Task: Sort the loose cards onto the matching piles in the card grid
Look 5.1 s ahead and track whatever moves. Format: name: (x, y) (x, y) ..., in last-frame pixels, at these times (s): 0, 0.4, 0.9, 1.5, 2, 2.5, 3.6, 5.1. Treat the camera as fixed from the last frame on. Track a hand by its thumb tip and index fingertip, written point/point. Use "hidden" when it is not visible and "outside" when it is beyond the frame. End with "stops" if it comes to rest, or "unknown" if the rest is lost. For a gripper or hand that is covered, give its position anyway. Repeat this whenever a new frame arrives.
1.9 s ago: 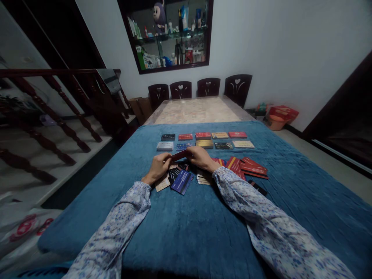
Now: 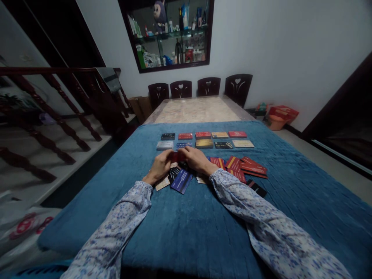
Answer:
stack of red cards: (178, 157) (177, 156) (176, 155) (181, 152) (192, 140) (201, 131) (202, 132) (202, 134)
left hand: (170, 159)/(175, 154) (170, 161)/(176, 152) (172, 161)/(176, 150) (175, 160)/(179, 153) (186, 147)/(191, 142) (194, 138)/(196, 136) (196, 139)/(197, 137) (187, 142)/(192, 140)
right hand: (184, 159)/(177, 152) (185, 159)/(177, 152) (184, 157)/(179, 153) (190, 156)/(186, 153) (200, 145)/(198, 144) (208, 136)/(205, 136) (210, 137)/(205, 136) (204, 137)/(203, 140)

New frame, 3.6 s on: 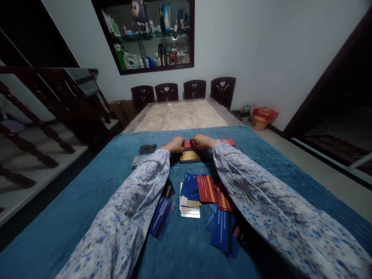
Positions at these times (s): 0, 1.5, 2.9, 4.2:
stack of blue cards: (162, 217) (162, 217) (156, 214) (160, 201)
left hand: (182, 149)/(183, 147) (171, 156)/(177, 152) (156, 184)/(161, 180) (160, 204)/(160, 201)
right hand: (197, 147)/(192, 145) (190, 150)/(189, 152) (169, 211)/(158, 199) (174, 198)/(166, 189)

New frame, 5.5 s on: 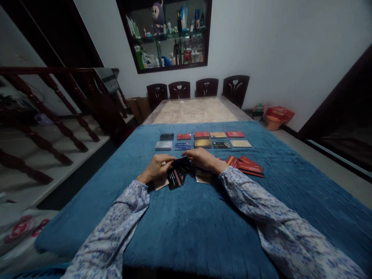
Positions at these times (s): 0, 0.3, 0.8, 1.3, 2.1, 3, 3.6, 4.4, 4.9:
stack of blue cards: (181, 164) (180, 161) (179, 158) (179, 158) (179, 158) (181, 150) (181, 145) stops
left hand: (172, 162)/(176, 161) (170, 161)/(176, 159) (170, 162)/(177, 155) (170, 164)/(179, 153) (173, 165)/(179, 152) (175, 157)/(179, 149) (174, 150)/(178, 146) (174, 150)/(178, 149) (173, 151)/(178, 150)
right hand: (188, 158)/(181, 157) (188, 158)/(181, 156) (188, 160)/(181, 154) (188, 163)/(178, 154) (187, 163)/(179, 155) (190, 156)/(186, 151) (190, 148)/(187, 146) stops

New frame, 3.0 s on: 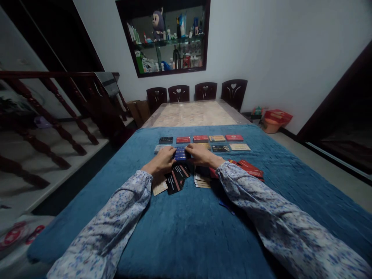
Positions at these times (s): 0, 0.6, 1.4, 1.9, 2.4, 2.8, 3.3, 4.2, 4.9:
left hand: (174, 160)/(178, 153) (174, 154)/(177, 149) (174, 154)/(177, 152) (173, 155)/(178, 153) (172, 156)/(175, 157) (172, 163)/(176, 162) (183, 179)/(180, 174) (173, 178)/(180, 176) (174, 175)/(174, 173)
right hand: (189, 160)/(185, 155) (189, 152)/(186, 150) (189, 152)/(185, 150) (188, 154)/(184, 150) (189, 152)/(185, 151) (187, 154)/(182, 154) (185, 165)/(178, 164) (185, 168)/(179, 168) (185, 167)/(175, 161)

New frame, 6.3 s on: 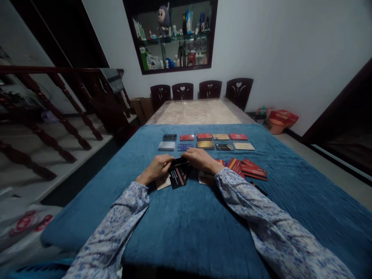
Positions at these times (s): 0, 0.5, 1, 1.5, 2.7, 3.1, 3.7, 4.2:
stack of black cards: (179, 162) (179, 159) (179, 159) (178, 160) (179, 160) (177, 156) (170, 144) (170, 138)
left hand: (171, 162)/(175, 164) (170, 163)/(179, 157) (170, 165)/(179, 154) (171, 167)/(177, 157) (173, 167)/(176, 160) (170, 162)/(174, 155) (164, 150)/(168, 144) (163, 143)/(167, 138)
right hand: (187, 158)/(182, 159) (186, 158)/(180, 155) (187, 162)/(178, 155) (187, 165)/(178, 156) (187, 166)/(184, 158) (183, 162)/(183, 156) (177, 150)/(177, 145) (176, 143)/(176, 139)

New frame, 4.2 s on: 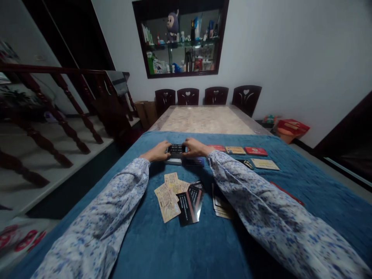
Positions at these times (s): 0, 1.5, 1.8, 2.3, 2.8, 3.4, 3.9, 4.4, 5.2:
bunch of beige cards: (169, 196) (169, 196) (169, 196) (169, 196) (169, 196) (169, 196) (169, 193) (169, 191) (171, 186)
left hand: (168, 154)/(173, 148) (168, 151)/(173, 149) (167, 151)/(174, 148) (166, 150)/(172, 143) (164, 152)/(169, 148) (165, 176)/(167, 173) (165, 197)/(164, 180) (165, 187)/(164, 180) (177, 196)/(171, 187)
right hand: (183, 154)/(183, 149) (182, 152)/(180, 148) (182, 151)/(180, 148) (182, 151)/(179, 143) (182, 151)/(180, 152) (180, 173)/(178, 174) (173, 187)/(173, 185) (174, 191)/(168, 191) (178, 188)/(171, 185)

